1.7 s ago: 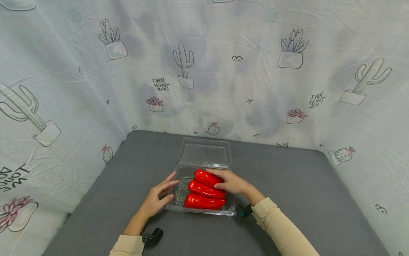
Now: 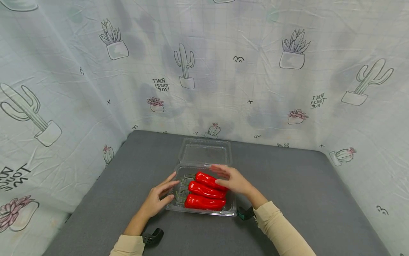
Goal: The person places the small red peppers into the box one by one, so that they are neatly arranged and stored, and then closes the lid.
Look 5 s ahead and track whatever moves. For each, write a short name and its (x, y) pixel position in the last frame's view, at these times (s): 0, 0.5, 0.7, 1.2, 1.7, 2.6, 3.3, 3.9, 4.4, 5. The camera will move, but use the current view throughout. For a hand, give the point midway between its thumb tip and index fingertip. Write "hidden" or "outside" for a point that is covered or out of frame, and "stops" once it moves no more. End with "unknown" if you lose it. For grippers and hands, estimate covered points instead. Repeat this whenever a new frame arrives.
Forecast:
right hand: (210, 174) (221, 165) (226, 163) (230, 161) (229, 160) (228, 158) (230, 155) (231, 157) (232, 163) (234, 173)

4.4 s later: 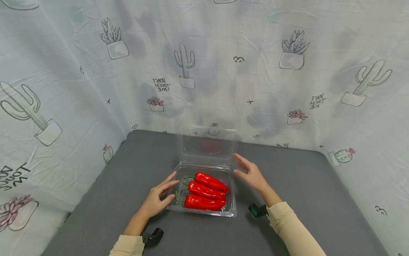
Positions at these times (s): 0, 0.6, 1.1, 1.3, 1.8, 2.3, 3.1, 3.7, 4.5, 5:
clear plastic box with hinged lid: (204, 173) (204, 178) (203, 185) stops
left hand: (173, 189) (173, 189) (172, 190) (172, 189) (169, 188) (166, 182) (173, 190) (175, 191) (169, 196) (166, 205)
right hand: (232, 163) (233, 173) (233, 180) (233, 182) (234, 184) (231, 189) (227, 197) (227, 197) (230, 200) (228, 213)

